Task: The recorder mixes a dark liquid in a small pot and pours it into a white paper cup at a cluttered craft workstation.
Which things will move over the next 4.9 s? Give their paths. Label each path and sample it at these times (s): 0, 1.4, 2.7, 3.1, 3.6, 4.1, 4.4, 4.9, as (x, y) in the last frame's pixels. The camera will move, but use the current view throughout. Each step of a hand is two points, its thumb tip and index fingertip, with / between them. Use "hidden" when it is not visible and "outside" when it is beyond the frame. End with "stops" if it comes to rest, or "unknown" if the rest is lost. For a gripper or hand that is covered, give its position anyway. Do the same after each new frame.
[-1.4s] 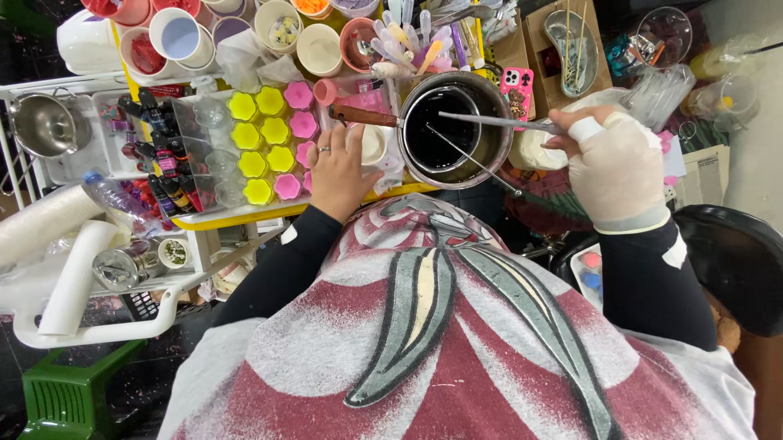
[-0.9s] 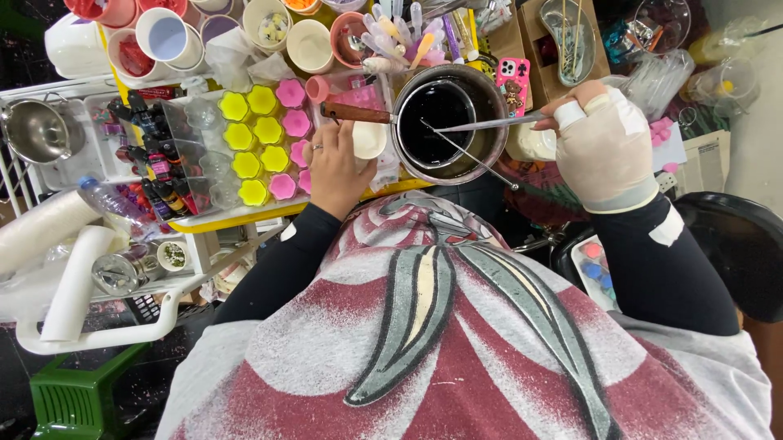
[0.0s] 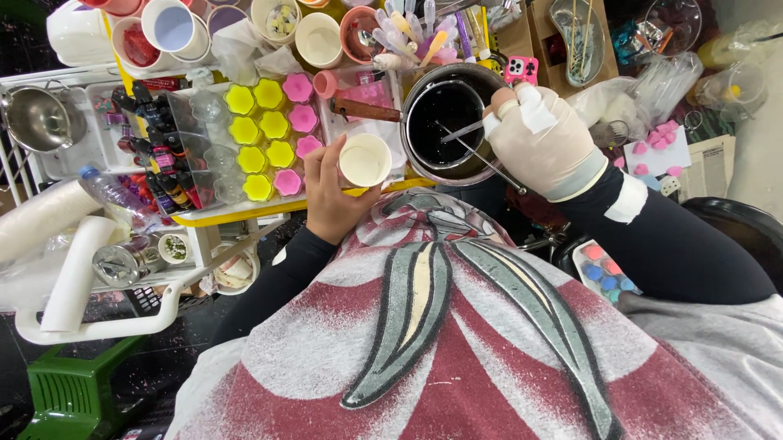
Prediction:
right hand: (499, 124)/(495, 113) (506, 138)/(490, 115) (507, 143)/(500, 127) (502, 131)/(497, 115) (505, 131)/(495, 110) (508, 134)/(491, 105) (510, 128)/(511, 117) (503, 128)/(506, 107)

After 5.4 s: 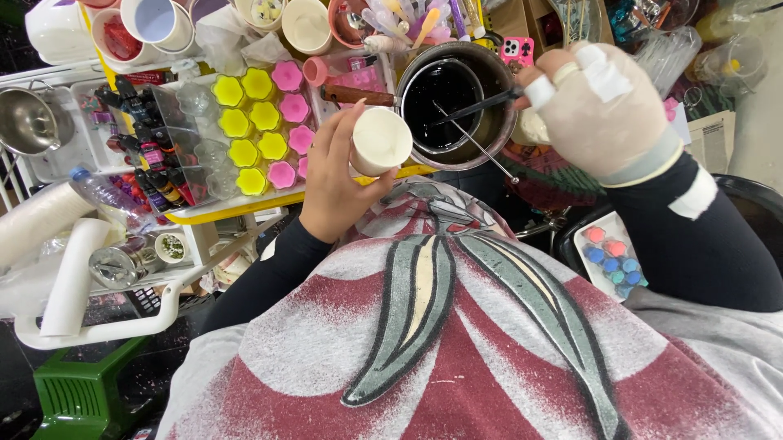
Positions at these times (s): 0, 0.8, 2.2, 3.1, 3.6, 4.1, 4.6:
white paper cup: (380, 139) (419, 138) (413, 142) (374, 149) (379, 148) (383, 145) (398, 130)
long plastic pipette: (489, 103) (473, 121) (493, 122) (465, 109) (469, 111) (472, 111) (503, 91)
left hand: (391, 170)/(359, 104) (427, 164)/(407, 103) (424, 173)/(400, 111) (395, 177)/(354, 122) (397, 175)/(359, 120) (401, 171)/(364, 117) (415, 157)/(380, 103)
right hand: (528, 104)/(528, 81) (528, 115)/(508, 93) (532, 121)/(555, 112) (490, 103)/(490, 91) (497, 108)/(495, 88) (500, 112)/(499, 88) (581, 91)/(577, 79)

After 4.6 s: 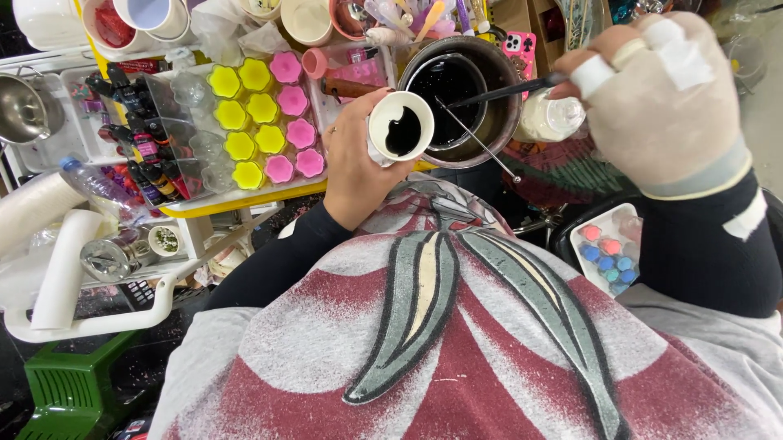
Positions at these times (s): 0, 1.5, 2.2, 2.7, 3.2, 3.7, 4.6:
white paper cup: (400, 127) (422, 130) (359, 132) (360, 133) (357, 128) (356, 127) (365, 130)
long plastic pipette: (509, 90) (480, 120) (468, 113) (471, 111) (472, 119) stops
left hand: (417, 155)/(383, 99) (436, 159)/(409, 101) (385, 152)/(334, 107) (385, 156)/(336, 107) (384, 151)/(331, 100) (383, 152)/(330, 100) (389, 154)/(339, 102)
right hand: (589, 93)/(586, 80) (524, 113)/(521, 112) (499, 114)/(496, 106) (505, 113)/(490, 92) (519, 126)/(484, 105) (500, 127)/(502, 117) (501, 112)/(496, 94)

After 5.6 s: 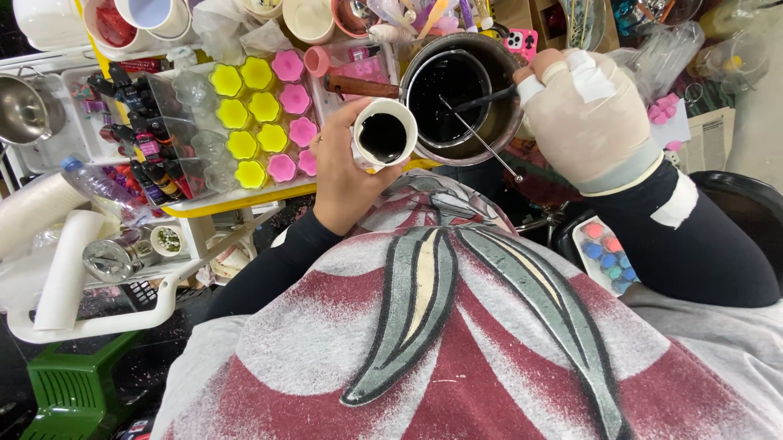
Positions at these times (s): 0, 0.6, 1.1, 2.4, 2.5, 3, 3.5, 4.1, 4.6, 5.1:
white paper cup: (384, 133) (403, 122) (412, 131) (388, 129) (380, 128) (368, 130) (372, 131) (374, 132) (391, 128) (419, 124)
long plastic pipette: (494, 98) (517, 84) (473, 117) (502, 91) (492, 100) (479, 105) (481, 105) (485, 107) (510, 85) (499, 103)
left hand: (405, 157)/(368, 106) (420, 150)/(386, 85) (432, 159)/(398, 100) (411, 149)/(374, 102) (407, 148)/(365, 101) (399, 149)/(345, 101) (401, 151)/(349, 102) (399, 152)/(354, 103) (409, 150)/(373, 99) (434, 149)/(401, 92)
right hand: (532, 99)/(522, 71) (615, 98)/(607, 72) (531, 106)/(516, 85) (578, 83)/(570, 84) (534, 83)/(533, 88) (511, 102)/(505, 86) (519, 101)/(509, 79) (520, 104)/(516, 88) (578, 83)/(578, 73) (590, 102)/(581, 88)

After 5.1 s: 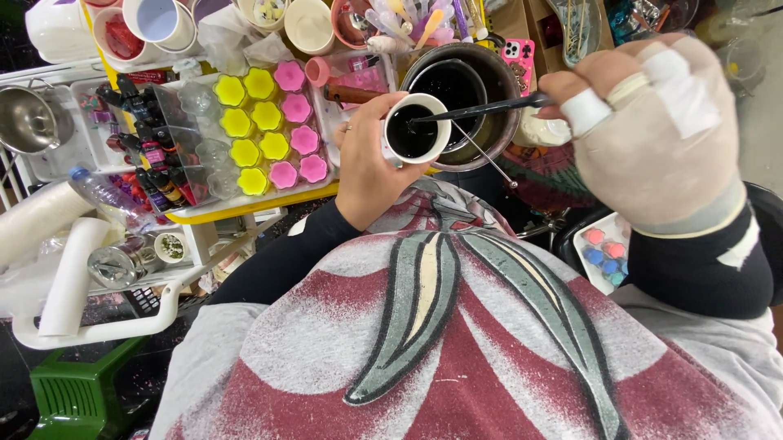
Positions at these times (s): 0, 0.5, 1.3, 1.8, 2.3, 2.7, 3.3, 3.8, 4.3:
white paper cup: (416, 130) (414, 136) (404, 133) (364, 133) (365, 135) (368, 136) (374, 138) (393, 134) (396, 134)
long plastic pipette: (492, 108) (477, 124) (506, 99) (471, 115) (471, 114) (471, 115) (478, 115) (507, 93) (459, 123)
left hand: (431, 154)/(398, 98) (432, 165)/(397, 107) (424, 161)/(391, 108) (390, 154)/(340, 107) (392, 154)/(343, 109) (394, 155)/(345, 109) (399, 154)/(358, 111) (412, 156)/(374, 107) (417, 158)/(382, 109)
right hand: (579, 106)/(570, 92) (532, 110)/(522, 101) (588, 94)/(578, 99) (502, 111)/(499, 102) (501, 113)/(500, 100) (497, 118)/(498, 99) (500, 116)/(510, 101) (583, 111)/(584, 89) (500, 121)/(503, 106)

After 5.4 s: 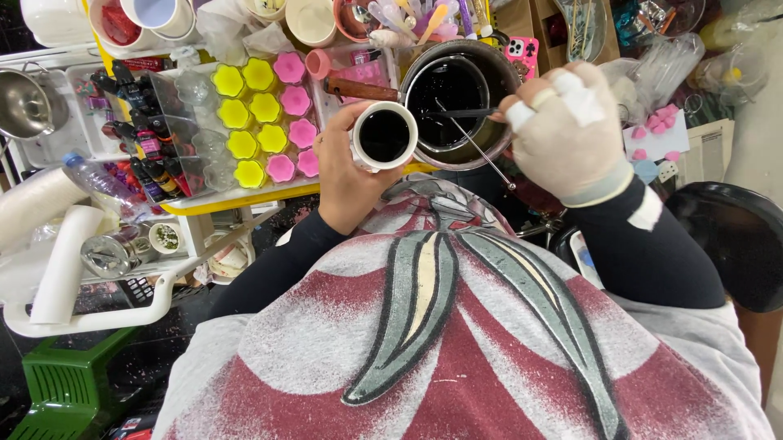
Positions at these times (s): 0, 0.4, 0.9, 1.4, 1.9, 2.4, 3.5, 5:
white paper cup: (384, 136) (382, 139) (382, 139) (384, 140) (384, 139) (390, 137) (410, 137) (383, 134)
long plastic pipette: (475, 114) (469, 115) (469, 116) (470, 114) (472, 112) (487, 103) (477, 127) (476, 112)
left hand: (409, 154)/(373, 110) (409, 158)/(368, 112) (409, 157)/(368, 112) (408, 161)/(370, 113) (409, 160)/(371, 112) (409, 160)/(372, 111) (429, 165)/(394, 108) (405, 153)/(367, 106)
right hand: (506, 111)/(513, 111) (487, 120)/(499, 113) (491, 119)/(501, 101) (492, 119)/(496, 99) (495, 117)/(493, 102) (511, 104)/(516, 92) (520, 121)/(523, 112) (498, 110)/(505, 105)

